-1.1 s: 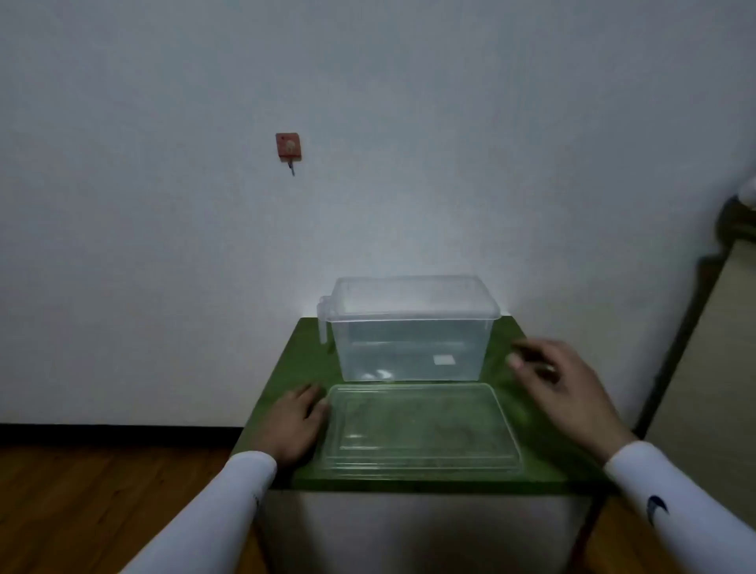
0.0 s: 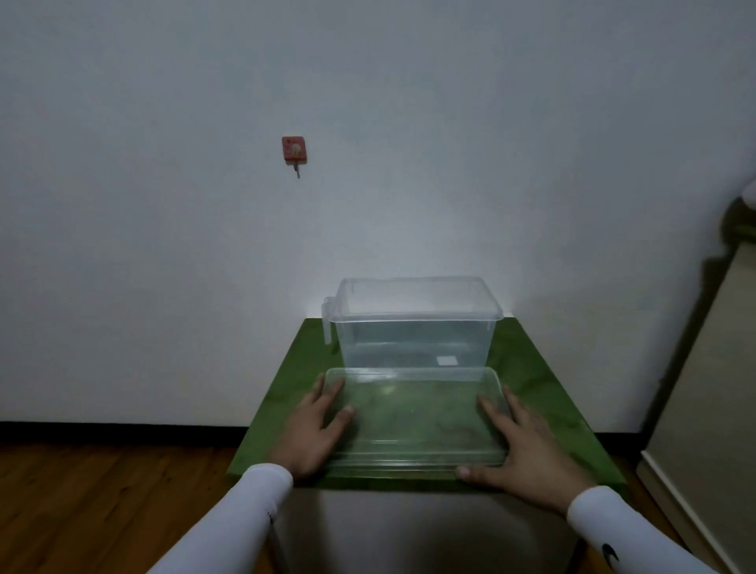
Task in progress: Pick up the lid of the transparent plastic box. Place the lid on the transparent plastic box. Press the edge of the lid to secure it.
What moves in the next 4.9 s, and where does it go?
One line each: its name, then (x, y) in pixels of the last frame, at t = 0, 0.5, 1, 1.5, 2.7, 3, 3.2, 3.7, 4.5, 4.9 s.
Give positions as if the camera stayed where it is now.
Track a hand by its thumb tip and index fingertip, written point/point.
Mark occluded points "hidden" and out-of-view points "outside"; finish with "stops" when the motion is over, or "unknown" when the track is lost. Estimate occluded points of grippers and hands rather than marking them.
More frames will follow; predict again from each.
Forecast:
transparent plastic lid: (415, 413) (412, 360) (420, 285) (421, 283) (416, 292) stops
left hand: (351, 404)/(342, 374) (332, 352)/(326, 324) (354, 283)/(352, 263) (362, 277)/(368, 277) (374, 284)/(364, 280) (377, 287)/(363, 281) (378, 288)/(363, 281) (376, 287)/(362, 281) (379, 286)/(364, 277) (390, 283)/(378, 271)
right hand: (462, 470)/(481, 389) (457, 416)/(487, 326) (457, 328)/(482, 271) (455, 309)/(473, 271) (459, 297)/(479, 277) (456, 293)/(474, 280) (448, 274)/(471, 262) (445, 275)/(463, 272) (446, 285)/(464, 272) (448, 284)/(465, 272)

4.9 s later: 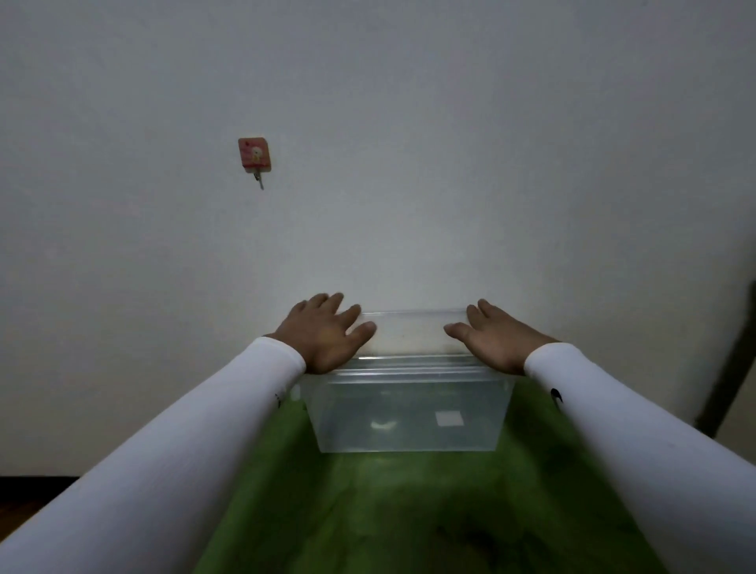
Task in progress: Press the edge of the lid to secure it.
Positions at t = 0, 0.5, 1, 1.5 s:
left hand: (373, 325)/(359, 304) (421, 354)/(405, 316) (422, 355)/(406, 317) (413, 331)/(401, 307)
right hand: (449, 323)/(469, 304) (449, 324)/(462, 310) (461, 321)/(470, 313) (475, 306)/(476, 311)

